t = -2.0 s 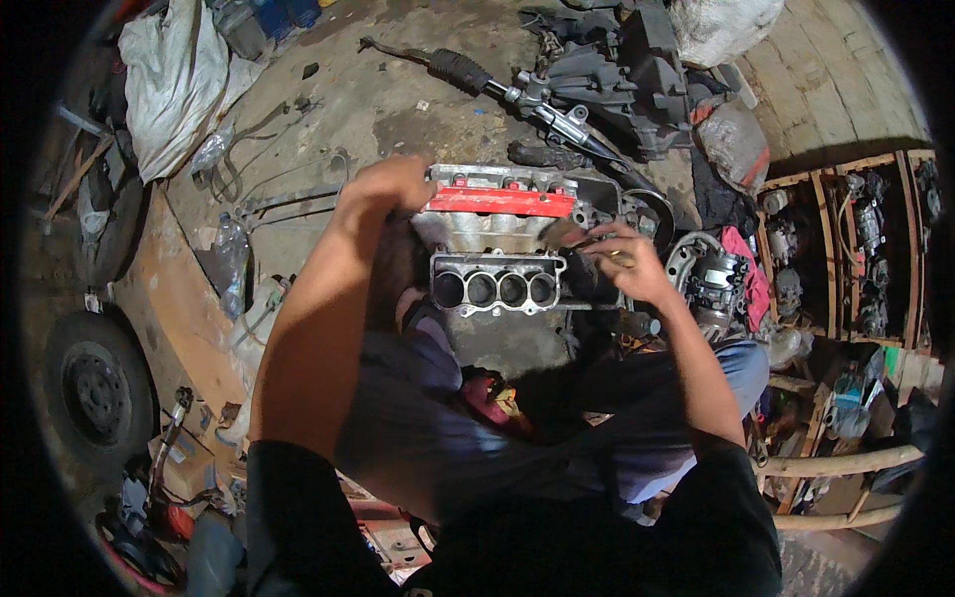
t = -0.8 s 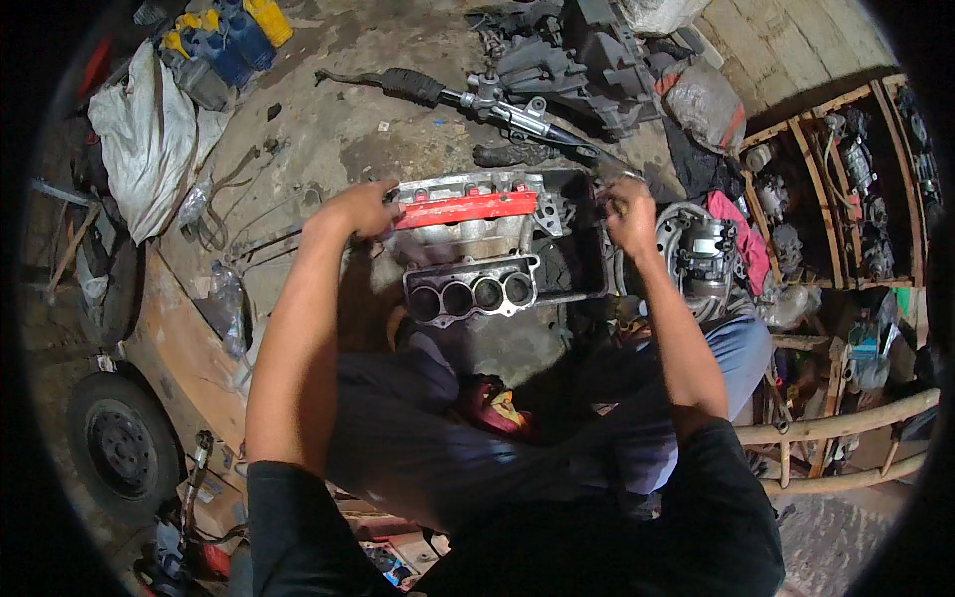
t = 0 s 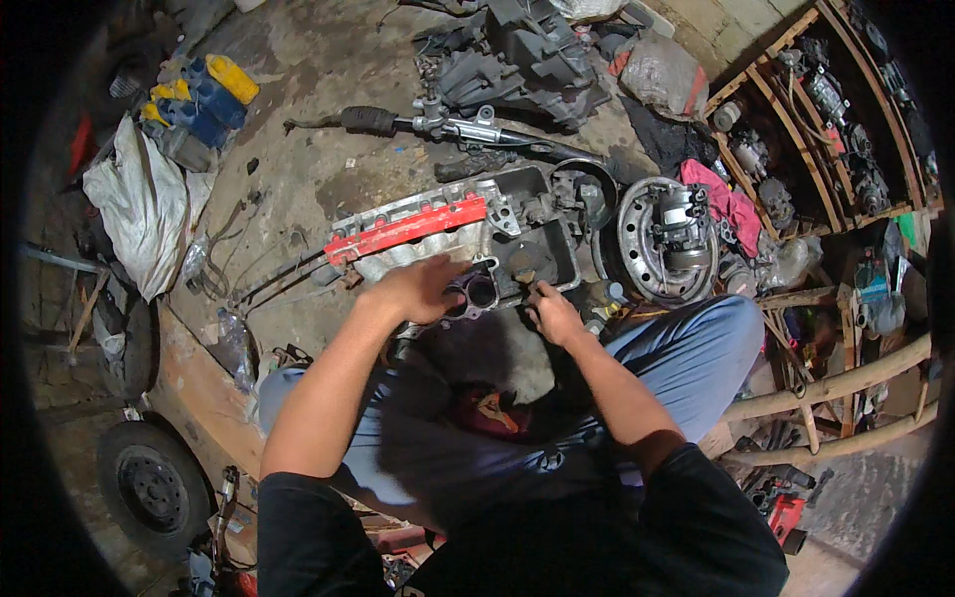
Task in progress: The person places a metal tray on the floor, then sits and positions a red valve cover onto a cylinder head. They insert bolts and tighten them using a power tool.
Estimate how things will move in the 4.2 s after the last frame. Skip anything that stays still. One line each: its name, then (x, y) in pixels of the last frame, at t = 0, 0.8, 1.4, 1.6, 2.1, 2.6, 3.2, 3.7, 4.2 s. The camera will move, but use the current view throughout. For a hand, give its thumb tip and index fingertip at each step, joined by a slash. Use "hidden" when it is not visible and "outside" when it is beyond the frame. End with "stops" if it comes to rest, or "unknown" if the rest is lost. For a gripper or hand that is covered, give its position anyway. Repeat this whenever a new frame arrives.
plastic bottle of dark liquid: (600, 297) (591, 296) (699, 223) (673, 215) (600, 253) (602, 260) (614, 268) (590, 261) (583, 251)
left hand: (456, 300)/(464, 263) (511, 329)/(510, 295) (468, 270)/(469, 238) (464, 239)/(462, 212) (469, 238)/(467, 206) (466, 238)/(464, 205) (466, 241)/(456, 212) (461, 241)/(454, 213) (455, 239)/(449, 214)
right hand: (532, 312)/(531, 303) (567, 299)/(598, 283) (693, 218)/(700, 199) (666, 202)/(673, 178) (582, 250)/(594, 227) (577, 248)/(580, 224) (592, 257)/(594, 229) (573, 259)/(573, 232) (572, 253)/(566, 225)

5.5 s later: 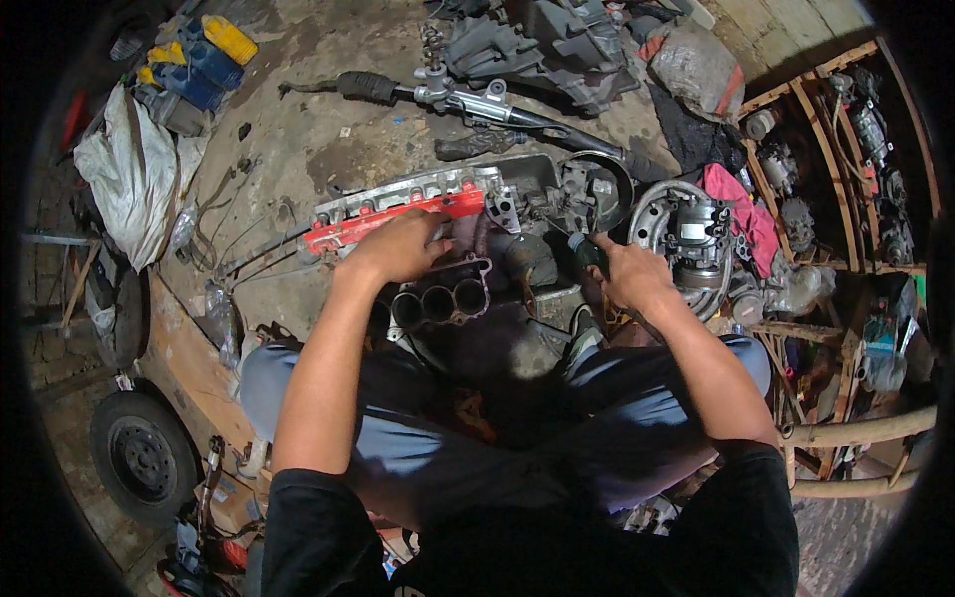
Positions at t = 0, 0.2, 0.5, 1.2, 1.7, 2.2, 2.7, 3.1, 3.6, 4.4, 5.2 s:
left hand: (449, 248)/(445, 217) (448, 247)/(447, 216) (448, 247)/(446, 216) (444, 238)/(436, 214) (438, 239)/(431, 213) (440, 240)/(434, 214) (439, 240)/(433, 213) (439, 240)/(433, 213) (439, 238)/(432, 212) (442, 239)/(434, 212) (431, 234)/(425, 203)
right hand: (597, 275)/(599, 237) (605, 269)/(607, 231) (596, 274)/(598, 236) (582, 275)/(580, 238) (577, 265)/(578, 229) (585, 266)/(586, 228) (591, 268)/(591, 230) (597, 273)/(597, 235) (612, 273)/(612, 238) (603, 271)/(604, 233) (575, 278)/(578, 240)

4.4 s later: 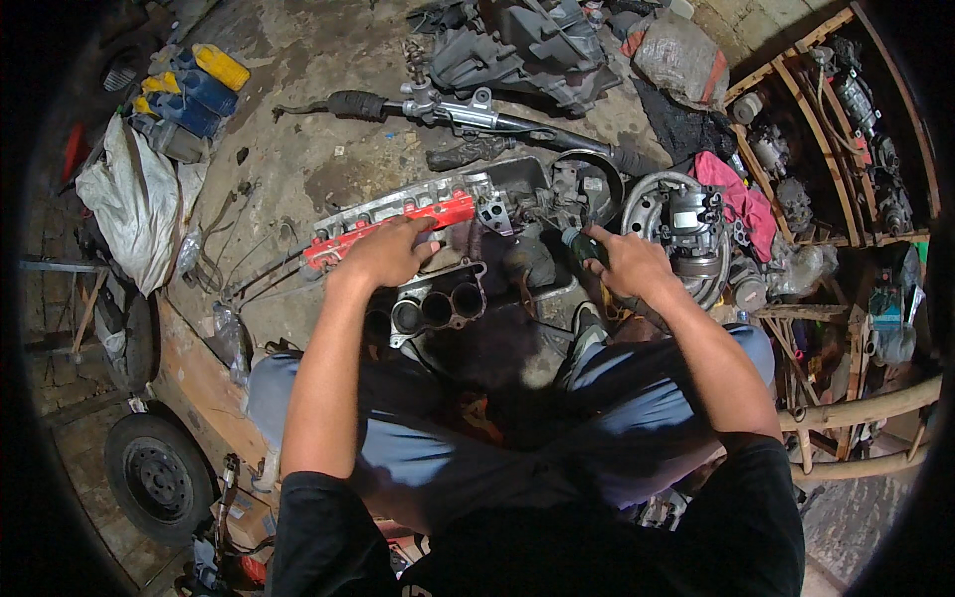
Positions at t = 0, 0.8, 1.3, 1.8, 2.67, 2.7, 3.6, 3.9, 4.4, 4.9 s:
plastic bottle of dark liquid: (610, 273) (585, 289) (609, 336) (620, 288) (608, 291) stops
slim silver metal hand tool: hidden hidden hidden hidden (664, 293) (668, 292) (634, 318) (642, 312) (606, 224) (576, 236)
left hand: (435, 246)/(426, 222) (424, 242)/(417, 213) (503, 178)/(502, 146) (490, 226)/(483, 207) (538, 316)/(556, 284) (540, 316)/(558, 284) (606, 318)/(598, 262) (598, 301)/(599, 296) (539, 225)/(546, 225) (440, 182)/(425, 175)
right hand: (596, 266)/(594, 229) (568, 275)/(568, 237) (589, 298)/(601, 263) (603, 279)/(635, 268) (652, 284)/(671, 281) (664, 285)/(682, 284) (668, 341)/(661, 340) (683, 316)/(673, 317) (584, 211)/(559, 210) (563, 229)/(560, 223)

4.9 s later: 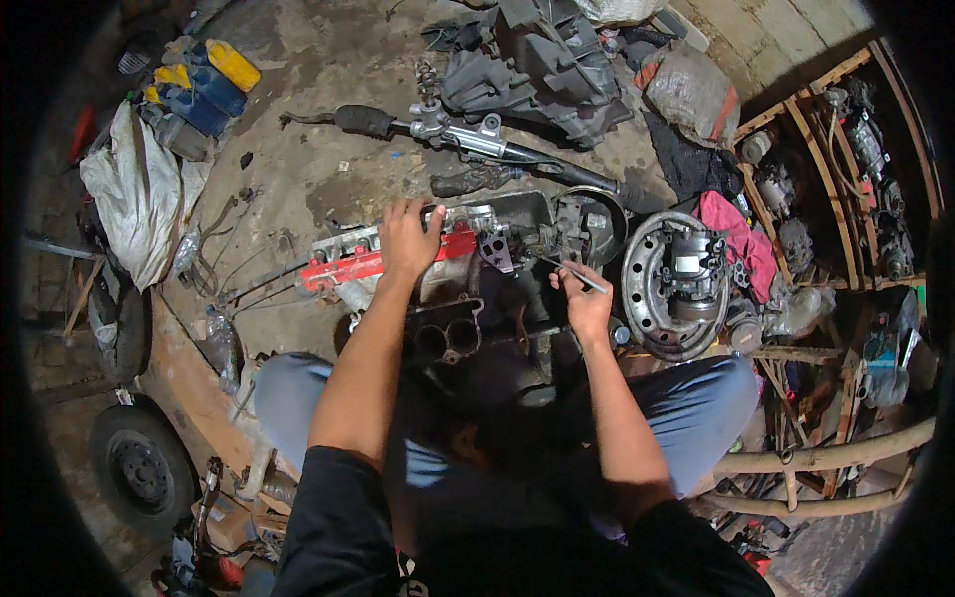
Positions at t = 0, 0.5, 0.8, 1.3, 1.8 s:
slim silver metal hand tool: (576, 275) (582, 281) (578, 293) (563, 301) (568, 295)
left hand: (443, 211)/(428, 202) (459, 237)/(442, 214) (460, 240)/(444, 223) stops
right hand: (564, 267)/(561, 261) (563, 267)/(566, 269) (565, 281)/(571, 276) (547, 291)/(554, 284) (553, 285)/(560, 279)

